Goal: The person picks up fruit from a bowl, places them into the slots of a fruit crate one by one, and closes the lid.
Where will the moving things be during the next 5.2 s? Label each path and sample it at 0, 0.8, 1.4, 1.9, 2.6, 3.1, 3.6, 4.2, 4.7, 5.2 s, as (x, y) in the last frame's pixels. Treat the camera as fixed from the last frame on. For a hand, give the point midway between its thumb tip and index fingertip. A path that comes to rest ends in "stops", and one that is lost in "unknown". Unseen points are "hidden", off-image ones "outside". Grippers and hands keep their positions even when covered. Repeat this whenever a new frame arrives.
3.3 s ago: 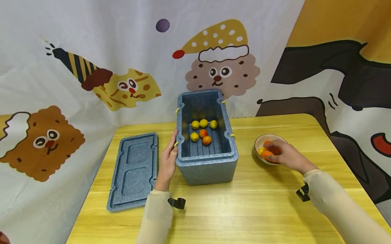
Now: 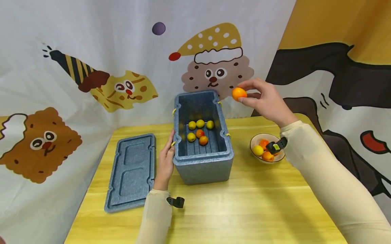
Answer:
orange fruit: (239, 94) (217, 85) (198, 91) (196, 96) (199, 101) (200, 100) (204, 151) stops
right hand: (239, 93) (215, 83) (197, 90) (194, 95) (198, 100) (199, 96) (200, 97) (201, 98) (213, 96) (233, 96)

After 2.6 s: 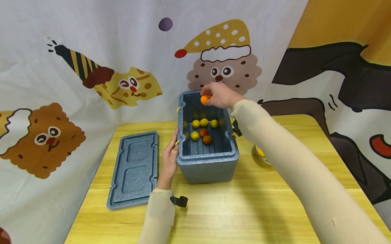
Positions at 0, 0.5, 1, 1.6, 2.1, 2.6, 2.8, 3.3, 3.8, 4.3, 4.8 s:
orange fruit: (205, 100) (206, 99) (209, 151) stops
right hand: (204, 99) (205, 95) (205, 96) (207, 97) (219, 95) (240, 95) (244, 99) (257, 111) (267, 127) (269, 141) (269, 146)

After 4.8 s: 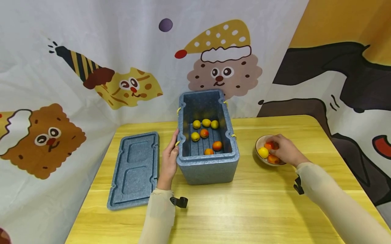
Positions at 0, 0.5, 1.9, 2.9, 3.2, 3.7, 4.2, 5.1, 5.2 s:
orange-red fruit: (276, 148) (274, 146) (273, 145) (275, 124) (273, 117) (251, 89) (232, 80) (206, 91) (204, 95)
right hand: (270, 146) (268, 146) (269, 147) (276, 123) (273, 116) (251, 87) (231, 78) (204, 89) (203, 93)

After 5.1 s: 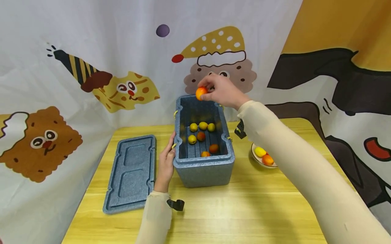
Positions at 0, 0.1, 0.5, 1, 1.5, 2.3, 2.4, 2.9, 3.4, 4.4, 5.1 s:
orange-red fruit: (202, 94) (200, 97) (202, 104) (205, 108) (205, 130) stops
right hand: (200, 92) (199, 95) (200, 103) (204, 107) (203, 107) (209, 109) (211, 108) (231, 99) (248, 112) (269, 146) (270, 152)

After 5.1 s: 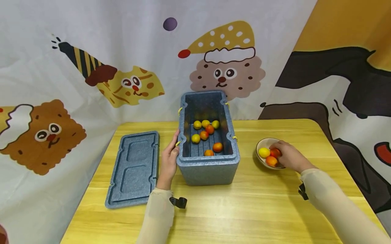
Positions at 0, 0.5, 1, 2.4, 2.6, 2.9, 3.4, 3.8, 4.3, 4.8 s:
red-orange fruit: (275, 152) (274, 152) (274, 152) (266, 112) (265, 110) (261, 104) (249, 100) (239, 98) (220, 99) (211, 91)
right hand: (276, 153) (273, 153) (274, 152) (267, 113) (266, 110) (260, 104) (247, 100) (236, 100) (217, 100) (209, 94)

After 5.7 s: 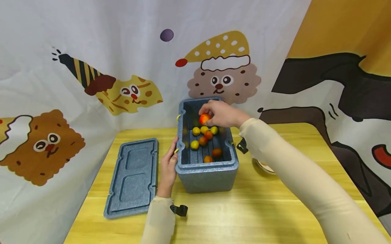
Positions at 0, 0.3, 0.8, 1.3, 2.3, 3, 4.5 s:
red-orange fruit: (205, 119) (205, 119) (203, 117) (204, 117) (204, 153) stops
right hand: (203, 120) (204, 119) (201, 117) (202, 117) (208, 117) (220, 112) (271, 145)

